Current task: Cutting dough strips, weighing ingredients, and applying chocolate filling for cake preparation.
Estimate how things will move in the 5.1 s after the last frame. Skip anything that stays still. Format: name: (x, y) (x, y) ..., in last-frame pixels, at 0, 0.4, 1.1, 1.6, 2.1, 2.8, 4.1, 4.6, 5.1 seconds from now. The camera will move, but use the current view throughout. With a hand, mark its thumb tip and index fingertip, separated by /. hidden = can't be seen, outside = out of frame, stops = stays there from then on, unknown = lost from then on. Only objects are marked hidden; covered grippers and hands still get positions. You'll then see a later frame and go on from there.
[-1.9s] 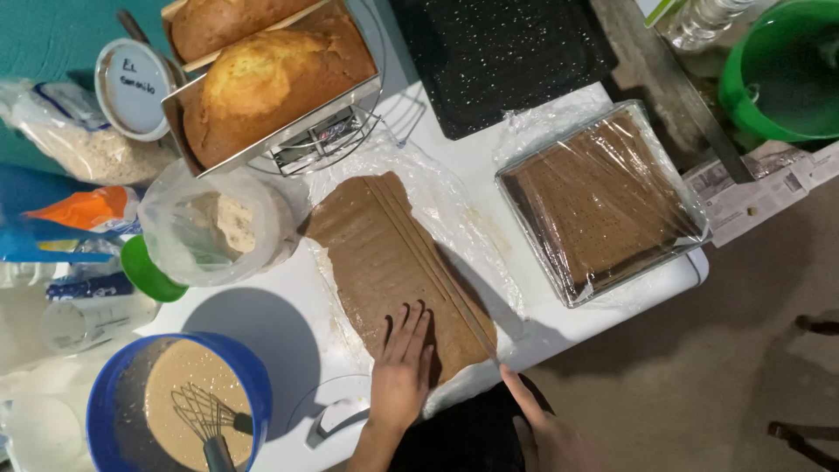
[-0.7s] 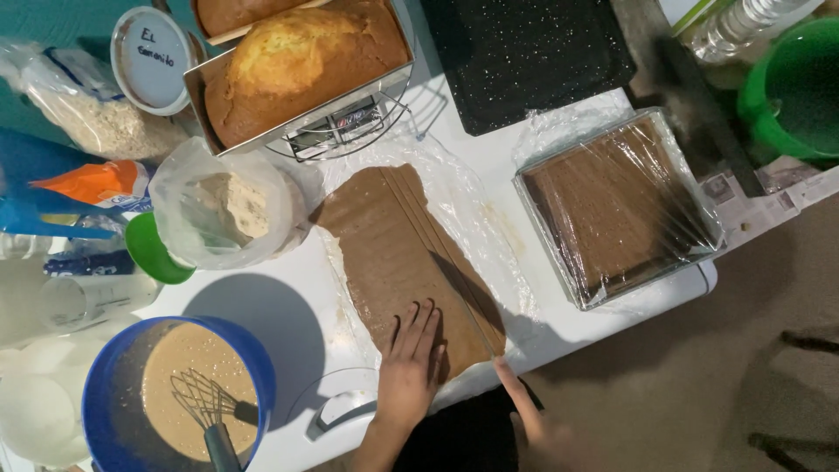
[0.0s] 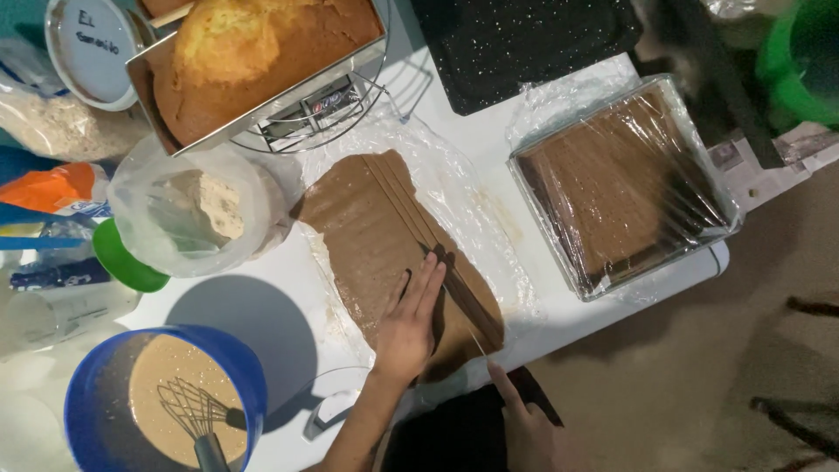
long kitchen knife with black handle: (473, 338) (474, 333) (475, 328) (481, 313) (506, 323) (518, 327) (395, 238) stops
left hand: (422, 308)/(438, 262) (426, 304)/(440, 260) (436, 299)/(440, 264) (429, 304)/(426, 264) (410, 346)/(394, 307) (436, 370)/(407, 327) (347, 240)/(339, 181) (354, 223)/(343, 178) (359, 220)/(345, 176)
right hand: (509, 412)/(496, 360) (512, 414)/(501, 362) (509, 404)/(502, 358) (509, 376)/(506, 347) (544, 410)/(544, 355) (558, 401)/(555, 344) (422, 316)/(415, 259) (424, 312)/(413, 257) (428, 317)/(418, 255)

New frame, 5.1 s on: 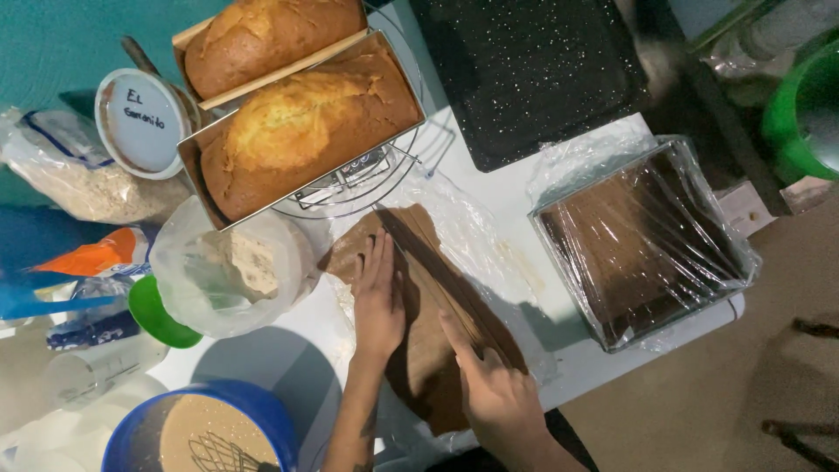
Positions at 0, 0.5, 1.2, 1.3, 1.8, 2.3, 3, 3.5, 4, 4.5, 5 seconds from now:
left hand: (396, 273)/(386, 233) (384, 287)/(385, 231) (407, 274)/(387, 234) (407, 273)/(389, 233) (407, 273)/(389, 233) (407, 273)/(389, 235) (389, 271)/(382, 227) (379, 269)/(382, 216) (380, 273)/(384, 218) (384, 268)/(381, 220) (378, 277)/(380, 221)
right hand: (465, 369)/(455, 308) (472, 372)/(457, 306) (462, 365)/(447, 315) (462, 365)/(446, 316) (461, 361)/(448, 314) (462, 362)/(449, 315) (465, 364)/(454, 315) (470, 366)/(448, 309) (461, 359)/(449, 312) (461, 352)/(447, 305) (465, 363)/(448, 310)

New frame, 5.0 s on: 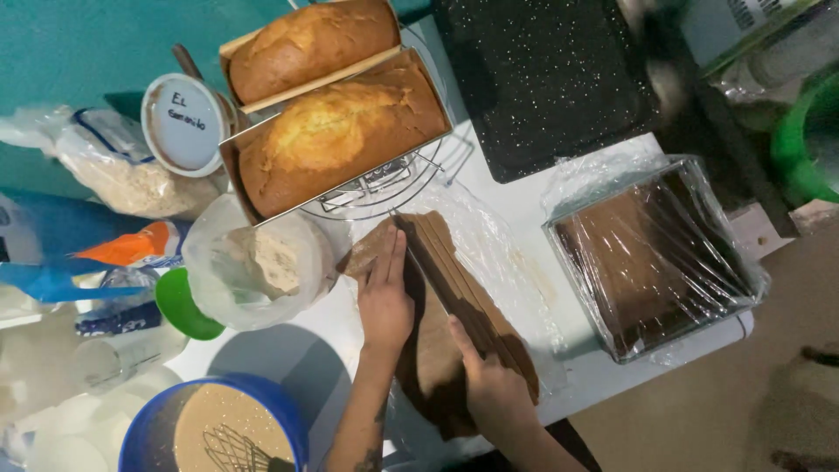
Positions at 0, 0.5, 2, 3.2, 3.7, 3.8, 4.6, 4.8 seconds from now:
long kitchen knife with black handle: (440, 296) (448, 319) (506, 415) (514, 427) (511, 420) (511, 422) (512, 412) (512, 411)
left hand: (392, 285)/(397, 231) (391, 292)/(399, 235) (462, 402)/(485, 355) (459, 404)/(484, 358) (460, 405)/(480, 356) (457, 403)/(480, 357) (479, 421)/(494, 374) (476, 433)/(492, 378)
right hand: (475, 375)/(460, 321) (474, 374)/(469, 315) outside/(536, 446) outside/(546, 452) outside/(540, 449) outside/(540, 450) outside/(536, 444) outside/(537, 440)

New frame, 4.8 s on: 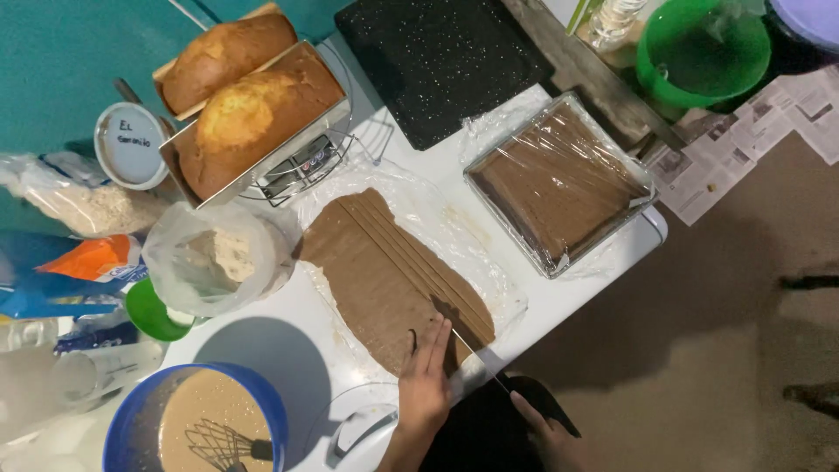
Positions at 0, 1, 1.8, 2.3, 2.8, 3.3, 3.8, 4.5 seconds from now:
long kitchen knife with black handle: (490, 371) (471, 319) (384, 265) (375, 257) (376, 256) (375, 255) (374, 252) (375, 259)
left hand: (440, 375)/(443, 321) (368, 340)/(358, 310) (346, 244)/(332, 220) (352, 236)/(330, 214) (352, 234)/(331, 211) (353, 233)/(332, 210) (354, 235)/(333, 212) (347, 226)/(325, 203)
right hand: (528, 436)/(516, 391) (513, 390)/(509, 347) (413, 325)/(403, 278) (411, 314)/(398, 270) (421, 318)/(399, 270) (427, 320)/(401, 270) (421, 308)/(401, 267) (424, 318)/(396, 271)

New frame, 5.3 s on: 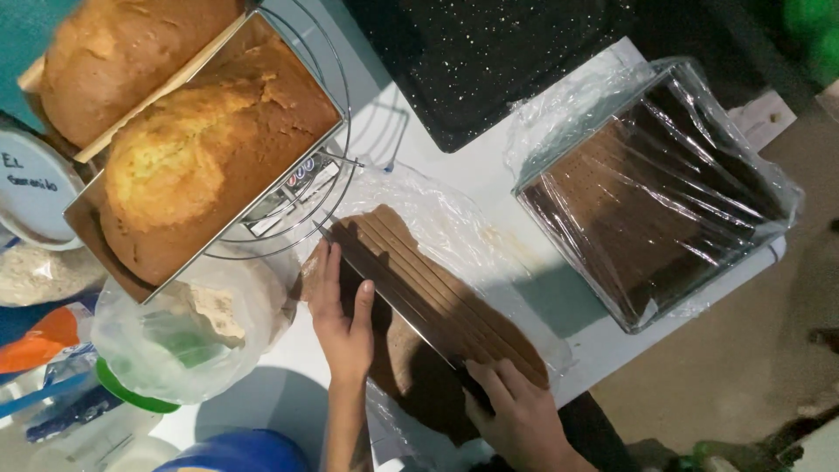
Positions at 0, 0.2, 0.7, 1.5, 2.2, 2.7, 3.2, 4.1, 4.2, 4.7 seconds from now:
long kitchen knife with black handle: (414, 324) (414, 324) (412, 322) (414, 316) (408, 312) stops
left hand: (368, 282)/(334, 244) (371, 279)/(335, 241) (370, 278)/(334, 241) (311, 261)/(310, 214) (314, 251)/(312, 217) (313, 256)/(313, 217) (313, 264)/(309, 216) stops

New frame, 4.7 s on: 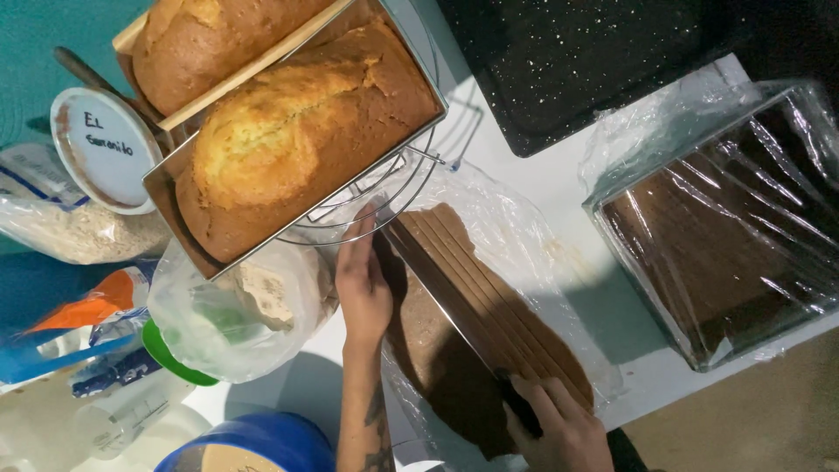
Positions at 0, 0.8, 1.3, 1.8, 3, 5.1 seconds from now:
long kitchen knife with black handle: (450, 313) (458, 322) (459, 321) (459, 322) (459, 322) (521, 411)
left hand: (366, 257)/(373, 210) (372, 267)/(375, 222) (386, 245)/(381, 220) (392, 243)/(381, 220) (390, 244)/(379, 224) (466, 368)/(467, 328)
right hand: (510, 415)/(514, 379) (515, 416)/(521, 383) (515, 417)/(520, 379) (513, 411)/(518, 374) (505, 403)/(514, 371) outside

